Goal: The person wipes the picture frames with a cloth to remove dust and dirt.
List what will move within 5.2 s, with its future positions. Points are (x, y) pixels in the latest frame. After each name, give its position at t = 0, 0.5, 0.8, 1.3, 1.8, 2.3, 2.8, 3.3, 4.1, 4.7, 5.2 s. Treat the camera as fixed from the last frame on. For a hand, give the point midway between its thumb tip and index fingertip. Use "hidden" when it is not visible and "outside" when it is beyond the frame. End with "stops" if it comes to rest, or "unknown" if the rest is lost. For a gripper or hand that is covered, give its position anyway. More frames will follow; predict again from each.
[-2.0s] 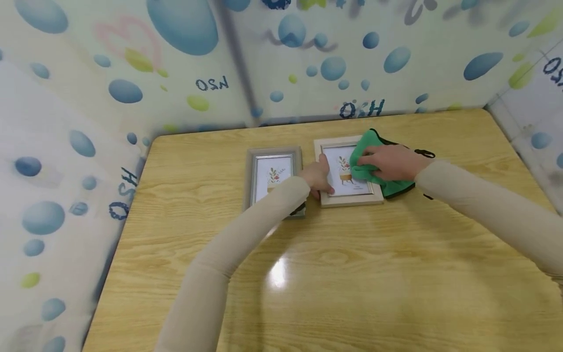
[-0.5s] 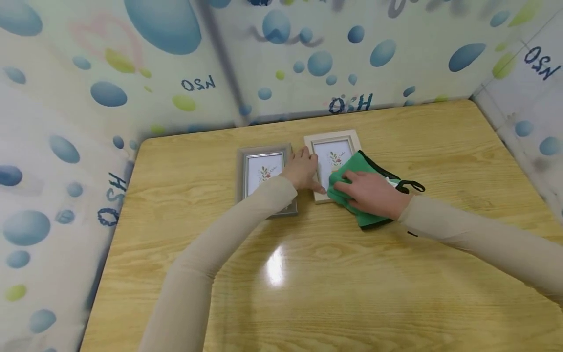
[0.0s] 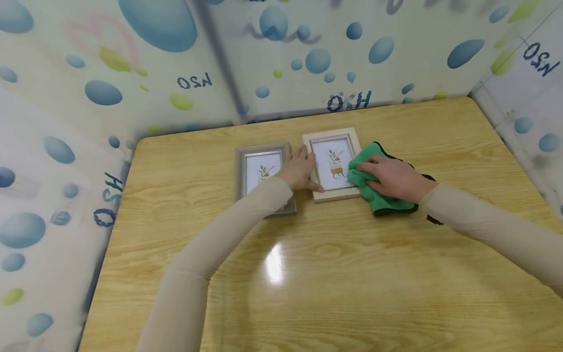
green cloth with black trim: (383, 179) (360, 138) (342, 137) (345, 136) (348, 135) (330, 138) (327, 143) (331, 154) (325, 158) (323, 145) (329, 160)
left hand: (314, 174) (313, 174) (315, 173) (314, 173) (314, 172) (313, 182) (311, 195) stops
right hand: (357, 176) (341, 130) (322, 135) (325, 136) (328, 132) (308, 139) (305, 151) (309, 161) (302, 166) (300, 151) (306, 169)

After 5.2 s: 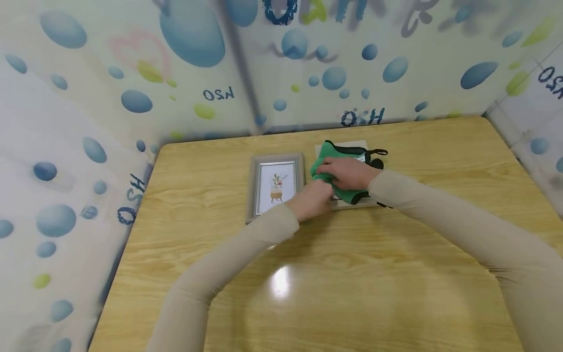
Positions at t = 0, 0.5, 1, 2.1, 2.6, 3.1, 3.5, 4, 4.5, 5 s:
green cloth with black trim: (342, 171) (343, 172) (348, 179) (361, 183) (356, 159) (360, 182) (389, 186) (351, 155) (362, 185) (349, 179)
left hand: (325, 200) (315, 144) (317, 156) stops
right hand: (319, 179) (319, 179) (327, 192) (336, 188) (332, 160) (338, 189) (362, 190) (330, 158) (342, 194) (324, 183)

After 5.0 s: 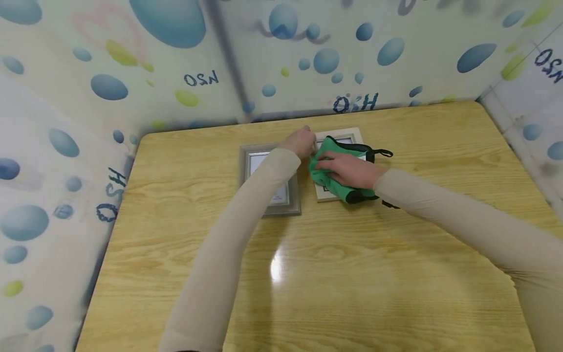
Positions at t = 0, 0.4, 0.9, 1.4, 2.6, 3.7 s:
green cloth with black trim: (342, 170) (342, 189) (373, 190) (344, 192) (376, 168) (378, 170)
right hand: (316, 175) (315, 202) (344, 198) (314, 199) (355, 152) (353, 159)

